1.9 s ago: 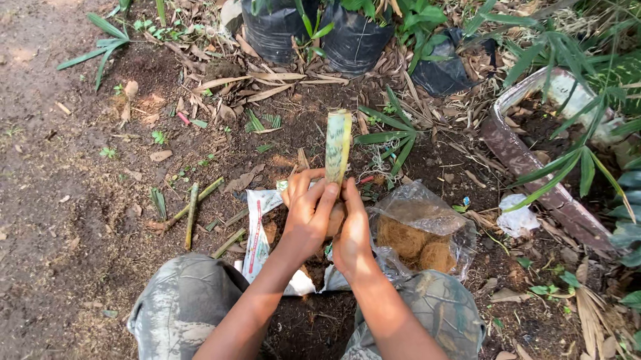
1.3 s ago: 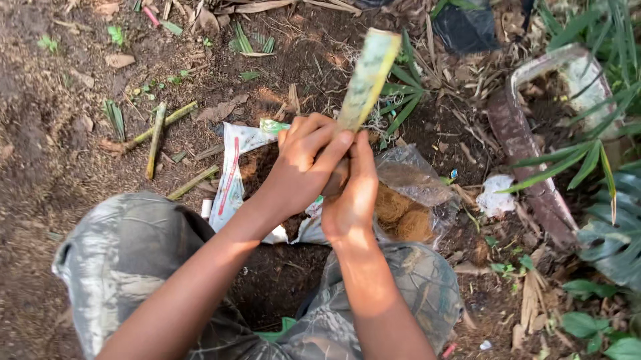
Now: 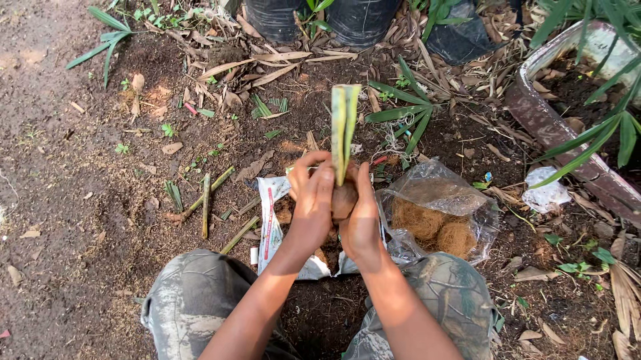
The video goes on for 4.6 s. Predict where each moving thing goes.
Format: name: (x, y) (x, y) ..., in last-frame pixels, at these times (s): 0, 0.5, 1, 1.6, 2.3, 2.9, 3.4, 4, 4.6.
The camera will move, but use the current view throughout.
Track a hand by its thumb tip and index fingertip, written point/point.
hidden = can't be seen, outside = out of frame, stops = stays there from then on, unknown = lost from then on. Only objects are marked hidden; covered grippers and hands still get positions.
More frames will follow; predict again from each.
snake plant cutting in a clay ball: (342, 170) (327, 172) (341, 185) (330, 178) (317, 169) (323, 173) (329, 174) (330, 179) (326, 174)
left hand: (332, 174)/(341, 168) (342, 183)/(340, 162) (325, 189)/(340, 173) (339, 201)/(335, 179) (291, 190)/(309, 161) (302, 194)/(326, 177) (311, 201)/(336, 185) (315, 203)/(331, 192) (317, 207)/(333, 185)
right hand: (369, 170)/(336, 165) (343, 188)/(339, 175) (363, 178)/(328, 166) (361, 176)/(345, 157) (310, 235)/(309, 181) (313, 229)/(313, 187) (315, 233)/(320, 182) (324, 224)/(319, 191) (315, 231)/(315, 186)

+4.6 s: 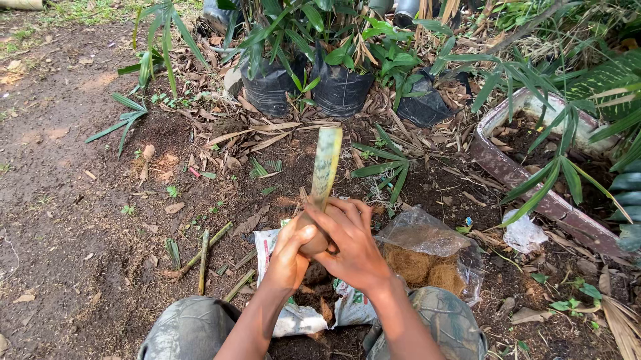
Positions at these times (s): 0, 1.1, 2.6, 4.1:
snake plant cutting in a clay ball: (319, 200) (301, 197) (299, 198) (300, 189)
left hand: (311, 230)/(325, 212) (287, 224)/(309, 199) (288, 225)/(306, 199) (294, 216)/(299, 191)
right hand: (310, 250)/(309, 207) (323, 233)/(327, 214) (339, 219)/(344, 218) (316, 233)/(322, 229)

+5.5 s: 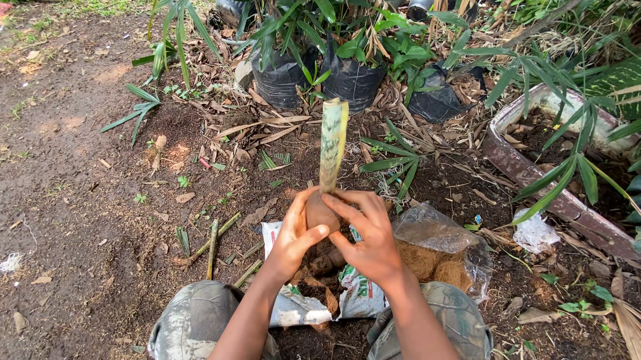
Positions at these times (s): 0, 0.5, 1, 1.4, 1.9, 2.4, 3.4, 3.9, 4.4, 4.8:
snake plant cutting in a clay ball: (327, 185) (331, 186) (331, 187) (338, 188) (329, 191) (325, 189) (322, 192) (327, 191) (327, 196) (330, 198)
left hand: (325, 229)/(322, 189) (328, 229)/(323, 193) (321, 223)/(323, 194) (325, 228)/(317, 191) (293, 208)/(323, 199) (307, 214)/(323, 194) (318, 219)/(317, 194) (321, 221)/(331, 198) (326, 223)/(336, 204) (346, 235)/(334, 205)
right hand: (331, 231)/(327, 198) (327, 232)/(326, 192) (323, 238)/(332, 199) (323, 237)/(328, 197) (309, 246)/(319, 198) (314, 241)/(318, 197) (322, 246)/(314, 202) (320, 253)/(322, 200) (316, 252)/(317, 203) (330, 242)/(319, 205)

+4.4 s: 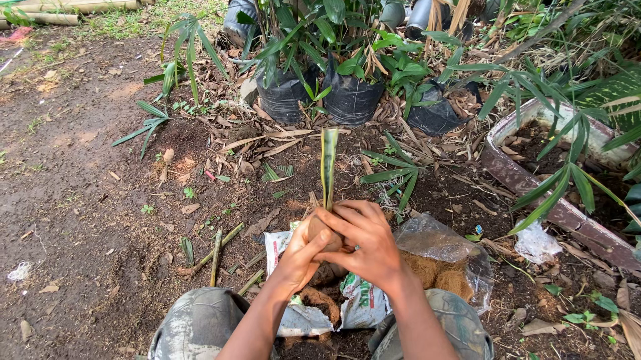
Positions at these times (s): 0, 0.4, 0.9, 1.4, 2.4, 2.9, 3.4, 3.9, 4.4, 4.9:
snake plant cutting in a clay ball: (327, 203) (330, 205) (331, 205) (324, 209) (350, 235) (331, 232) (327, 226) (320, 225) (334, 222) (315, 201)
left hand: (326, 229)/(336, 212) (346, 241)/(335, 211) (338, 236)/(343, 217) (320, 230)/(334, 210) (333, 230)/(343, 224) (302, 217)/(303, 196) (316, 220)/(337, 225) (306, 216)/(323, 206) (313, 218)/(331, 206) (297, 211)/(318, 209)
right hand: (317, 257)/(318, 210) (330, 248)/(320, 212) (323, 257)/(321, 212) (372, 207)/(360, 168) (357, 215)/(351, 205) (350, 224)/(316, 229) (331, 218)/(334, 209) (332, 216)/(325, 205) (350, 212)/(330, 212) (308, 256)/(310, 205)

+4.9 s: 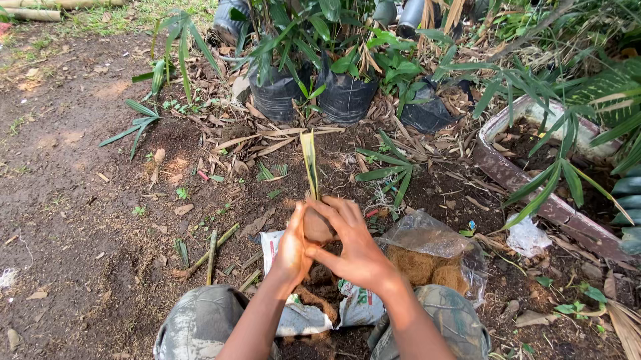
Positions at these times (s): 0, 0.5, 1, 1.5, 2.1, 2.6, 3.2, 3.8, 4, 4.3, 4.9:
snake plant cutting in a clay ball: (316, 198) (318, 201) (319, 198) (321, 199) (320, 197) (325, 196) (329, 198) (324, 195) (318, 196) (314, 199) (321, 200)
left hand: (297, 208)/(318, 206) (302, 213)/(316, 202) (310, 218)/(320, 201) (311, 223)/(315, 196) (311, 218)/(320, 196) (310, 213)/(326, 198) (311, 215)/(318, 192) (308, 211)/(321, 194) (299, 210)/(321, 194) (302, 207)/(324, 194) (307, 212)/(313, 190)
right hand: (311, 253)/(312, 202) (313, 249)/(312, 208) (318, 247)/(314, 207) (315, 251)/(312, 208) (315, 247)/(316, 207) (317, 254)/(323, 202) (319, 245)/(319, 203) (320, 243)/(320, 205) (316, 251)/(316, 209) stops

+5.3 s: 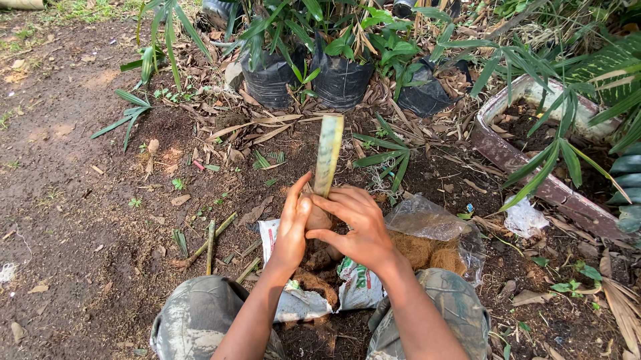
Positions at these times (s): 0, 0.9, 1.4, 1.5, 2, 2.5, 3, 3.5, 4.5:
snake plant cutting in a clay ball: (320, 190) (318, 191) (315, 192) (318, 193) (315, 197) (315, 217) (314, 213) (308, 192) (310, 195)
left hand: (305, 200)/(309, 175) (315, 210)/(319, 185) (296, 204)/(320, 185) (298, 208)/(314, 184) (308, 207)/(317, 188) (286, 200)/(299, 193) (303, 201)/(318, 202) (293, 184)/(315, 189) (303, 197)/(310, 197)
right hand: (309, 237)/(314, 196) (313, 240)/(308, 201) (310, 237)/(306, 201) (308, 237)/(306, 201) (319, 229)/(317, 198) (338, 199)/(302, 207) (325, 200)/(317, 201) (348, 174)/(322, 173) (319, 280)/(321, 263)

